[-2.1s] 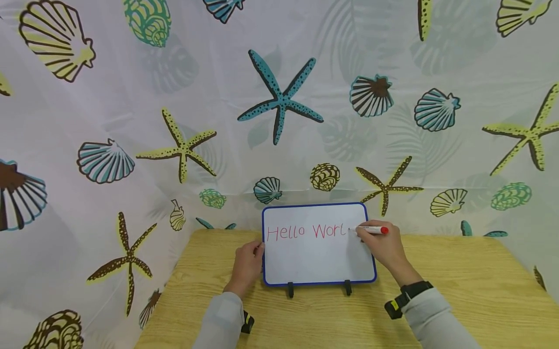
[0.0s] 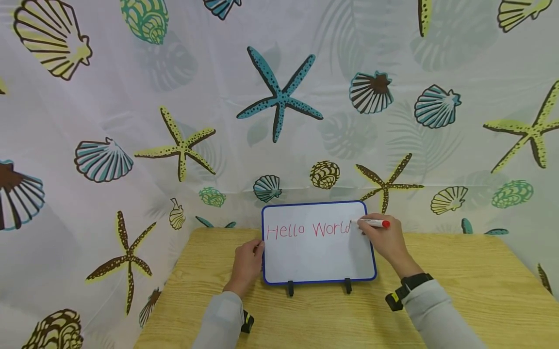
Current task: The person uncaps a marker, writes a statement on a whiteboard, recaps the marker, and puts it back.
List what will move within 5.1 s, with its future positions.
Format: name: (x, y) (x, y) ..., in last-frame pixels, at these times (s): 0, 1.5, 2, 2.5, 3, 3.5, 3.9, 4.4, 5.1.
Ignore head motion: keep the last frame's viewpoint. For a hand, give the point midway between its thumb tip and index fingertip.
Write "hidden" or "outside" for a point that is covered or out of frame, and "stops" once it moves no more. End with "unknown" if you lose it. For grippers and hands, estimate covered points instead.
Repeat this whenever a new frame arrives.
white marker with red end: (372, 223) (377, 227) (381, 225) (380, 223) (378, 221) (378, 222) (380, 229) stops
right hand: (356, 219) (360, 225) (364, 221) (364, 219) (362, 217) (363, 217) (364, 225) stops

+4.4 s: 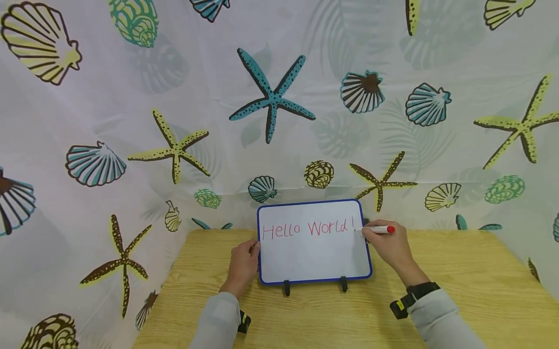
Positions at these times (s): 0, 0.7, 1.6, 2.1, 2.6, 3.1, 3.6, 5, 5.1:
white marker with red end: (377, 229) (376, 229) (377, 229) (377, 232) (382, 232) (388, 232) (392, 232) (358, 253) (356, 255)
red marker cap: hidden hidden hidden (220, 308) (217, 313) (219, 303) (217, 287) (293, 263) (295, 264)
left hand: (263, 240) (263, 239) (263, 240) (241, 242) (229, 285) (226, 297) (226, 282) (303, 256) (305, 259)
right hand: (361, 226) (360, 225) (361, 226) (359, 227) (363, 227) (368, 227) (371, 226) (336, 247) (335, 250)

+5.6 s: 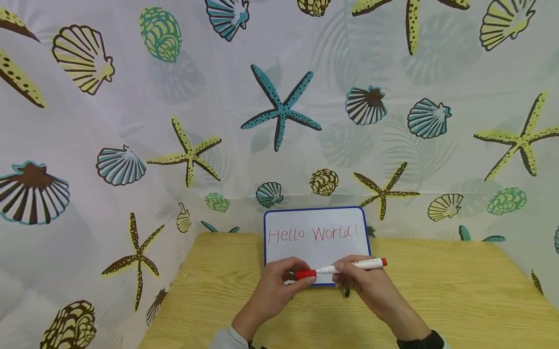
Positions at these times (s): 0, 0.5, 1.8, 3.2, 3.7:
white marker with red end: (353, 267) (350, 272) (351, 278) (398, 287) (397, 301)
red marker cap: (307, 274) (312, 280) (314, 284) (384, 270) (392, 276)
left hand: (315, 269) (321, 276) (323, 280) (269, 262) (259, 270)
right hand: (333, 261) (329, 270) (328, 274) (378, 275) (390, 288)

